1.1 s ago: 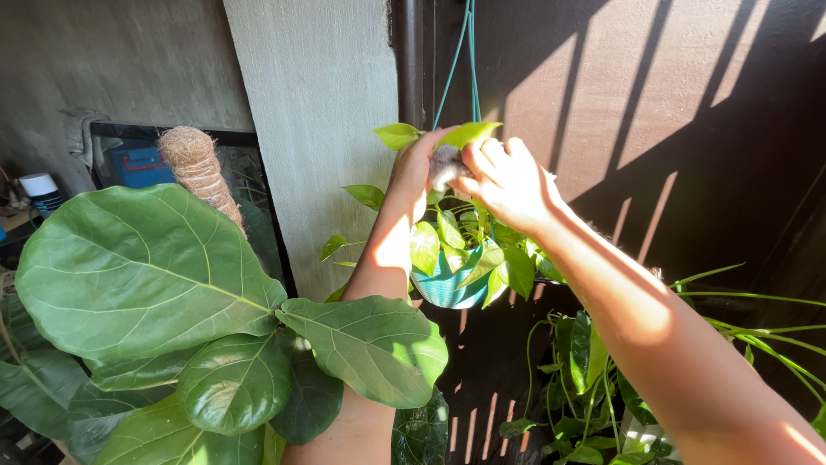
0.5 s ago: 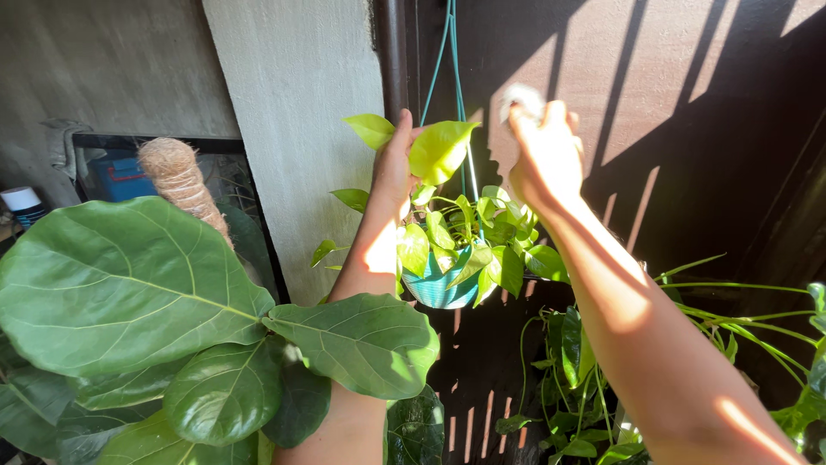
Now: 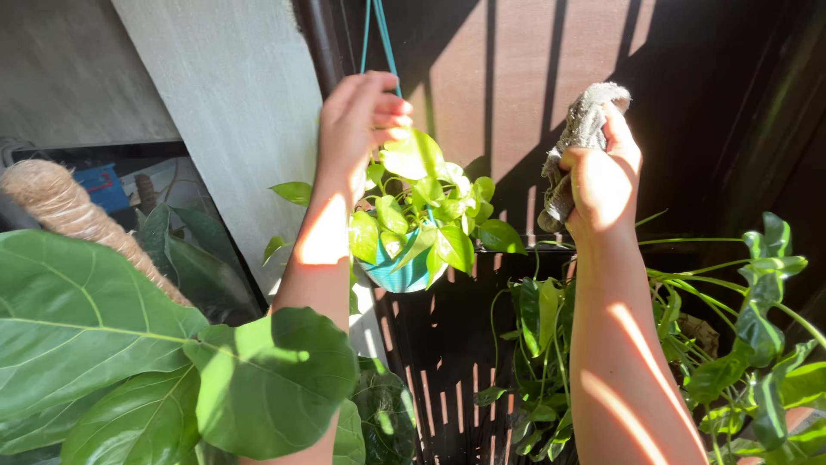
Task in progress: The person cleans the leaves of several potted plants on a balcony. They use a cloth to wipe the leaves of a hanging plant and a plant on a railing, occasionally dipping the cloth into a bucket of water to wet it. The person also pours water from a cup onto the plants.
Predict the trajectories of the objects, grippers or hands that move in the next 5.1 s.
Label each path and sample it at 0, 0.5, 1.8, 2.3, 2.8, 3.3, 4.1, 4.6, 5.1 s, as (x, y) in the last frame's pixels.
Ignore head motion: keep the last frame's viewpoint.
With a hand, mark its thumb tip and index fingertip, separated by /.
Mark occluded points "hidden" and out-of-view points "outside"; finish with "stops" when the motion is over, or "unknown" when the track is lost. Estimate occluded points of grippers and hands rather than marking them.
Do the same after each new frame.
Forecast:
gray cleaning cloth: (581, 139) (538, 149) (473, 156) (518, 129) (568, 185) (421, 296) (340, 298) (480, 392) outside
left hand: (379, 83)/(394, 83) (453, 158)/(445, 166) (459, 100)/(447, 141) (479, 77)/(464, 132) (379, 230)/(391, 226) (329, 320)/(333, 308) (297, 303)/(327, 286) (406, 384)/(375, 353) outside
right hand: (564, 154)/(577, 91) (535, 182)/(535, 129) (476, 181)/(465, 156) (519, 175)/(509, 135) (527, 198)/(555, 146) (413, 324)/(413, 280) (370, 337)/(340, 311) (467, 398)/(489, 369) outside

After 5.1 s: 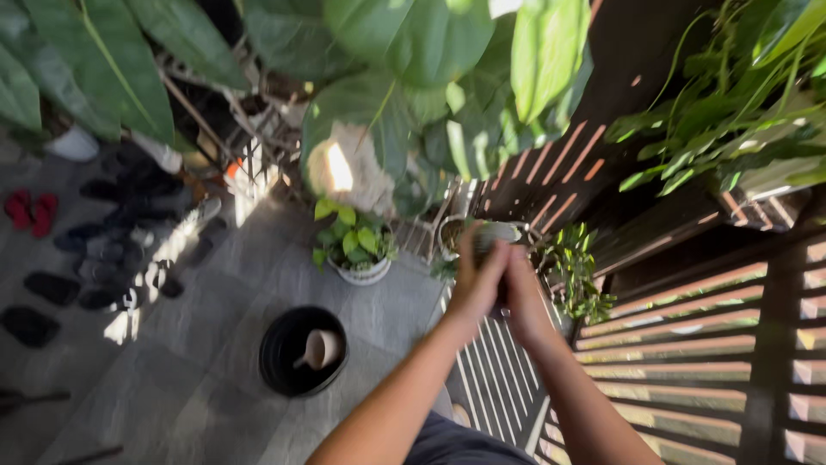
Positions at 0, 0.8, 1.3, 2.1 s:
gray cleaning cloth: (493, 248) (243, 447) (315, 368) (316, 350)
pale plastic dipper cup with handle: (320, 349) (320, 349) (383, 326) (376, 315)
left hand: (499, 246)/(483, 223) (221, 429)/(242, 428) (299, 359)/(314, 359) (317, 350)/(308, 346)
right hand: (520, 254)/(492, 251) (369, 371)/(374, 370) (366, 335)/(360, 345) (385, 338)/(387, 324)

